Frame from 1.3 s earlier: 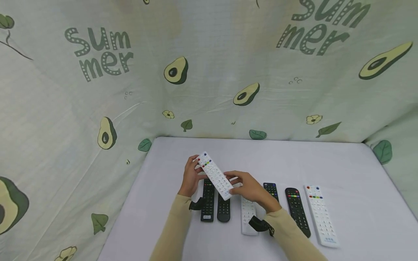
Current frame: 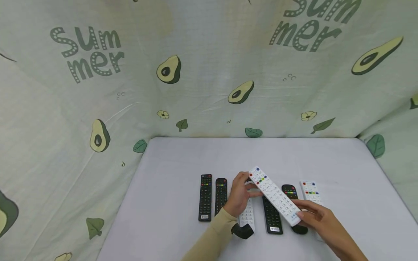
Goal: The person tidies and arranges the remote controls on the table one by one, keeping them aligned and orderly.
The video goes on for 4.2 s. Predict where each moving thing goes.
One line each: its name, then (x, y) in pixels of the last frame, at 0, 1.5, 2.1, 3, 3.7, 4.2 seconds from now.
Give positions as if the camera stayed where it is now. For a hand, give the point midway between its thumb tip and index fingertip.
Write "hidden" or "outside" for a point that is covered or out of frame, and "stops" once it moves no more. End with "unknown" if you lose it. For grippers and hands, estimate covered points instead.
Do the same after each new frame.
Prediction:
white remote control: (276, 196) (331, 204) (343, 209) (345, 211) stops
left hand: (254, 176) (315, 187) (331, 193) (342, 197) (340, 200) (305, 184)
right hand: (298, 210) (349, 225) (363, 231) (361, 231) (372, 235) (372, 222)

